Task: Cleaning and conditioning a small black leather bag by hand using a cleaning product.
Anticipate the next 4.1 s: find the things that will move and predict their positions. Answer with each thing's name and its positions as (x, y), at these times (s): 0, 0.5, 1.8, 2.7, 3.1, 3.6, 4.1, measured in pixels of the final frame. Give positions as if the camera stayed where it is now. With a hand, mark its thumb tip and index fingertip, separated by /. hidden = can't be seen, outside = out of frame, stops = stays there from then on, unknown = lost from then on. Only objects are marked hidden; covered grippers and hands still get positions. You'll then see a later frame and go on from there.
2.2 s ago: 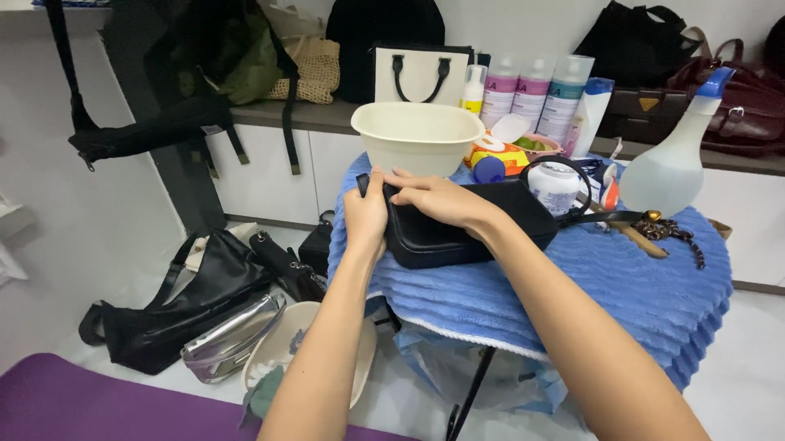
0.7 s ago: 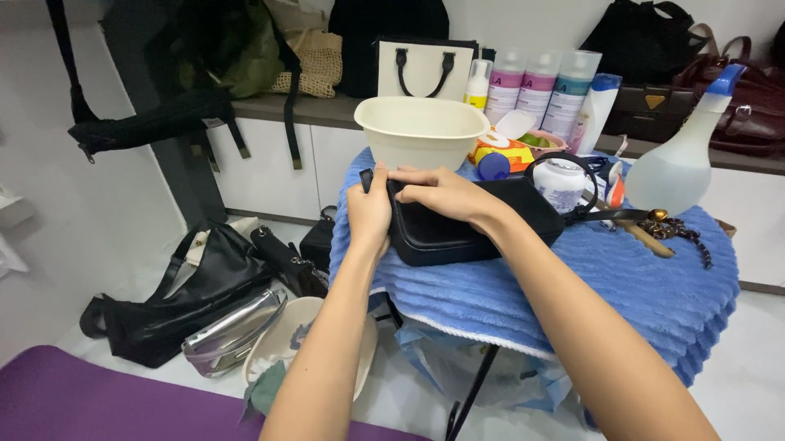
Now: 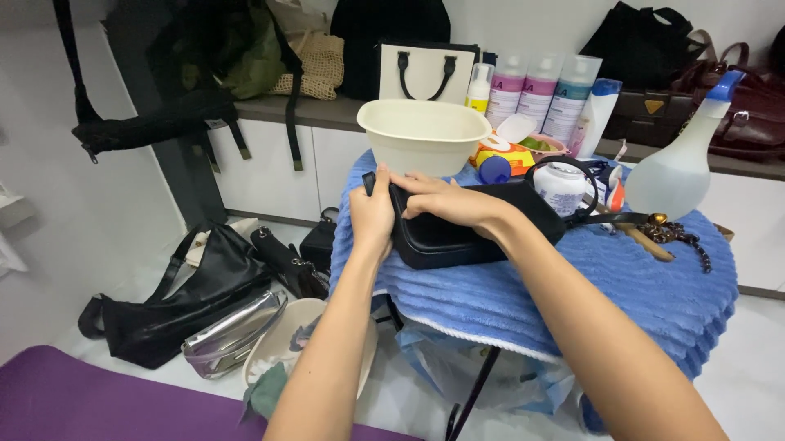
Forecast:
right hand: (397, 217)/(386, 174) (395, 207)/(381, 171) (410, 226)/(399, 190) (414, 278)/(390, 222) (420, 310)/(402, 235) (411, 213)/(440, 190) (436, 209)/(461, 192)

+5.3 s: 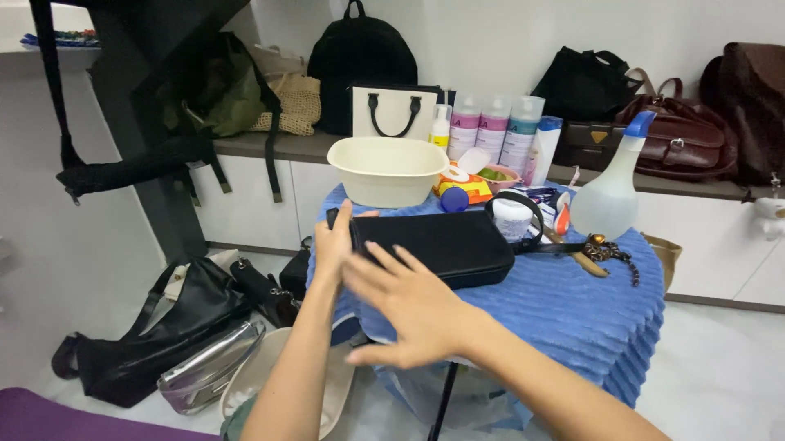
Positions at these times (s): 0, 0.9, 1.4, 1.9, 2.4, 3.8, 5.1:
small black leather bag with gold clasp: (430, 249) (430, 255) (427, 257) (427, 258) (430, 256) (430, 215) (470, 227)
left hand: (348, 202)/(373, 212) (349, 202)/(375, 218) (363, 198)/(369, 228) (361, 199)/(368, 229) (352, 206)/(372, 219) (400, 129)/(376, 170) (517, 175)/(458, 178)
right hand: (351, 363)/(339, 274) (387, 364)/(385, 331) (493, 210)/(464, 224) (416, 314)/(424, 257) (380, 373)/(397, 277) (484, 222)/(448, 250) (492, 217)/(495, 209)

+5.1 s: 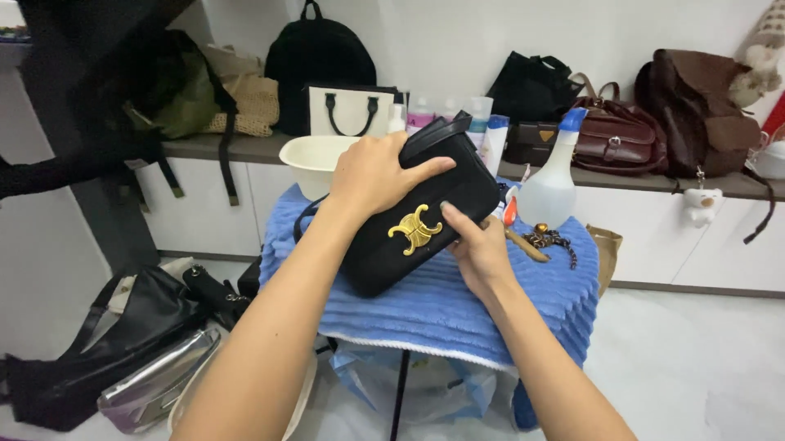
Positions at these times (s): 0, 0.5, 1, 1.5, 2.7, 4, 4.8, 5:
small black leather bag with gold clasp: (417, 214) (414, 219) (385, 209) (386, 196) (433, 171) (401, 250) (404, 247) (406, 245)
left hand: (456, 161)/(404, 167) (437, 146)/(401, 178) (382, 109)/(384, 124) (324, 61)/(325, 97) (260, 215)/(269, 201) (254, 237)/(268, 249) (173, 349)/(179, 352) (213, 362)/(200, 368)
right hand: (436, 203)/(440, 197) (477, 183)/(460, 183) (386, 273)/(387, 230) (394, 253)/(409, 218) (433, 215)/(450, 185) (425, 214)/(411, 230) stops

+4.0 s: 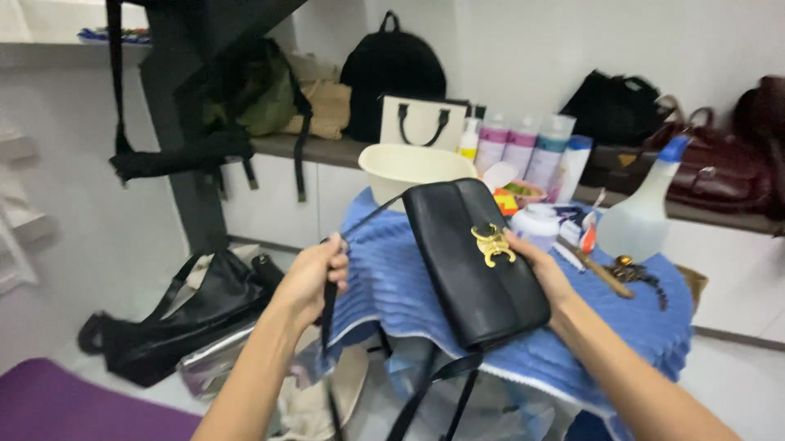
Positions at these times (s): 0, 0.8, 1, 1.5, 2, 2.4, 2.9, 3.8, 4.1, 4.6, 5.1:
small black leather bag with gold clasp: (475, 263) (476, 260) (477, 259) (470, 269) (473, 273) (472, 273) (473, 272) (460, 268) (449, 259) (466, 151) (522, 210)
left hand: (337, 236)/(349, 249) (254, 329)/(261, 333) (286, 347)/(273, 350) (441, 426)/(436, 375) (435, 381)/(438, 415) (438, 388)/(435, 415) (387, 261)/(401, 264) (458, 208)/(464, 224) (452, 193)/(463, 216) (432, 95)/(424, 113) (515, 235)/(504, 183)
right hand: (505, 230)/(487, 245) (503, 236)/(484, 240) (503, 236)/(483, 239) (492, 241)/(484, 246) (439, 385)/(439, 387) (437, 368)/(447, 408) (522, 244)/(524, 247) (541, 215)/(545, 204) (528, 221)/(543, 219) (524, 225)/(544, 222) (558, 208)/(564, 206)

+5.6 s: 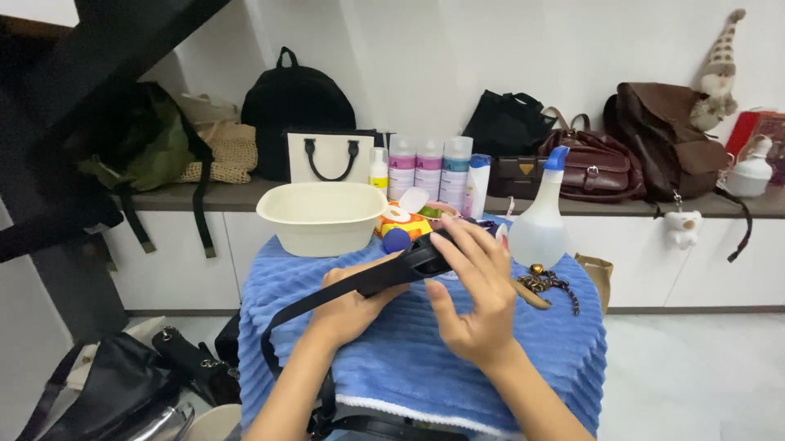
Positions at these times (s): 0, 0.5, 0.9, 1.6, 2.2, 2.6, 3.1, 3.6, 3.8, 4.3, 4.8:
small black leather bag with gold clasp: (417, 261) (421, 257) (422, 276) (423, 265) (420, 252) (412, 239) (411, 246) (409, 246) (403, 245) (417, 259) (410, 255)
left hand: (404, 282)/(405, 254) (404, 284)/(405, 251) (408, 292)/(415, 260) (405, 282)/(405, 252) (401, 273)/(395, 255) (390, 268)/(390, 259) (389, 263)/(377, 289) (393, 269)/(380, 282) (388, 265)/(373, 283) (400, 279)/(390, 268) (400, 274)/(392, 275)
right hand: (432, 278)/(434, 237) (414, 314)/(435, 248) (460, 290)/(448, 264) (432, 296)/(432, 248) (422, 319)/(433, 247) (394, 297)/(416, 243) (425, 290)/(435, 239) (406, 285)/(414, 247) (428, 270)/(450, 218) (390, 287)/(391, 234) (413, 278)/(422, 235)

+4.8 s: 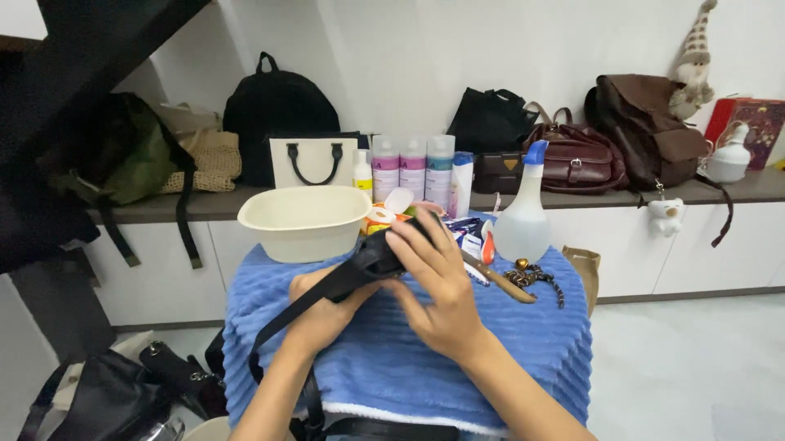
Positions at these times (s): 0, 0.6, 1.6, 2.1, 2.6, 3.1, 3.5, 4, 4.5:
small black leather bag with gold clasp: (383, 256) (373, 247) (370, 247) (373, 245) (368, 245) (376, 245) (371, 251) (383, 253) (384, 251)
left hand: (375, 275)/(368, 276) (356, 269)/(350, 248) (356, 265)/(355, 266) (351, 266)/(348, 275) (356, 258)/(353, 270) (364, 260)/(356, 261) (359, 256)/(354, 259) (372, 259)/(354, 286) (370, 263)/(368, 265)
right hand: (381, 278)/(387, 236) (437, 252)/(441, 231) (466, 215)/(462, 218) (455, 208)/(459, 196) (384, 256)/(378, 195) (398, 223)/(389, 187) (338, 270)/(351, 194) (377, 241)/(374, 223) (373, 244)/(362, 203)

